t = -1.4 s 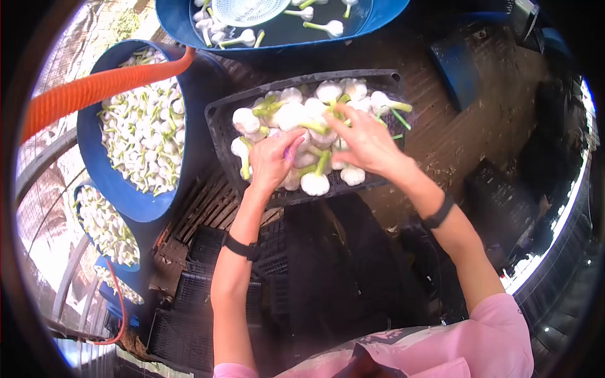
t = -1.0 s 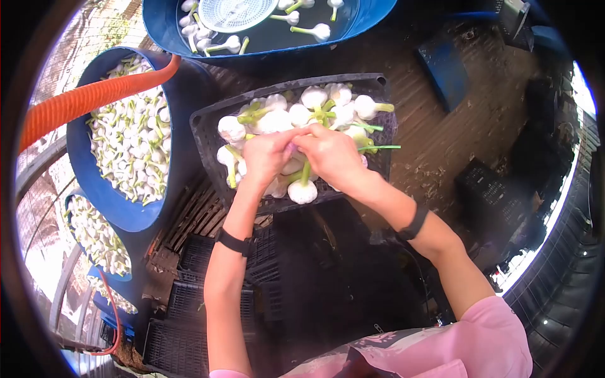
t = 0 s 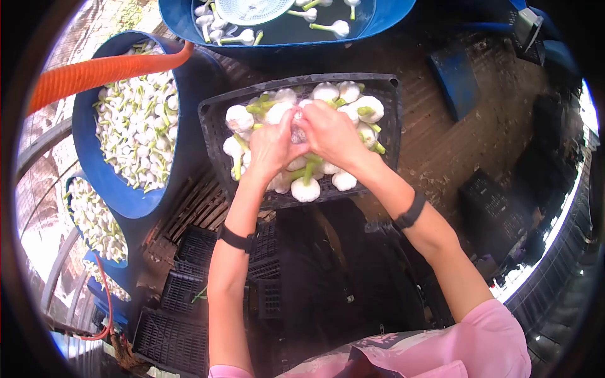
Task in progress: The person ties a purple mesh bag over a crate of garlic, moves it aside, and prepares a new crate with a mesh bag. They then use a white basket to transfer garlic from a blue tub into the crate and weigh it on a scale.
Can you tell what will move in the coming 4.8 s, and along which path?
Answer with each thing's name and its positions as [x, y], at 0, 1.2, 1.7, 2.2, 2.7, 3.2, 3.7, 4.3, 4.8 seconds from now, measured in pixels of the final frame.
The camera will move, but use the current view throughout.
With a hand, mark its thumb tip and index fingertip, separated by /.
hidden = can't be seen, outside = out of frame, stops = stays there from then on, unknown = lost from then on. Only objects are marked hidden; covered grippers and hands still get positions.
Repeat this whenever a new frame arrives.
purple mesh bag: [298, 128] [294, 146] [284, 147] [299, 152] [285, 162] [304, 151] [303, 158] [302, 164] [301, 166]
green twist tie: [365, 126] [365, 126] [365, 126] [365, 126] [365, 126] [365, 126] [370, 113] [376, 97] [374, 120]
left hand: [304, 134]/[301, 114] [288, 145]/[282, 141] [307, 151]/[298, 143] [263, 188]/[314, 187] [261, 133]/[307, 136] [300, 135]/[314, 142] [303, 145]/[310, 152] [298, 150]/[305, 154] [293, 150]/[305, 157]
right hand: [302, 127]/[308, 122] [297, 147]/[289, 119] [288, 151]/[265, 133] [288, 154]/[283, 149] [293, 163]/[287, 153] [301, 174]/[296, 155] [313, 124]/[319, 115] [339, 117]/[345, 96] [337, 137]/[349, 150]

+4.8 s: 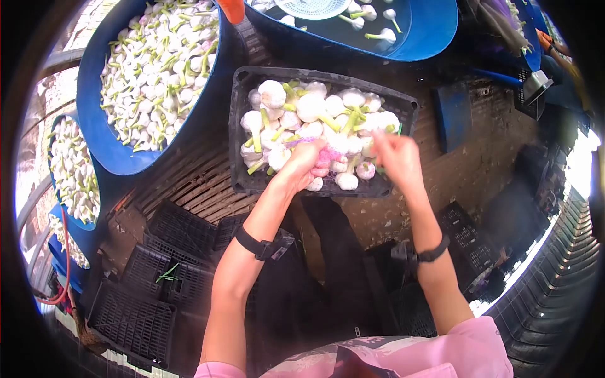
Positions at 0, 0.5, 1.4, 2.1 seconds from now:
purple mesh bag: [325, 156] [314, 147] [309, 144] [302, 147]
green twist tie: [398, 132] [356, 179] [330, 187] hidden
left hand: [322, 139]/[332, 149] [334, 159]/[332, 160] [307, 156]/[307, 148] [284, 115]/[326, 152]
right hand: [372, 137]/[374, 152] [305, 154]/[332, 157] [310, 146]/[318, 147] [306, 153]/[310, 158]

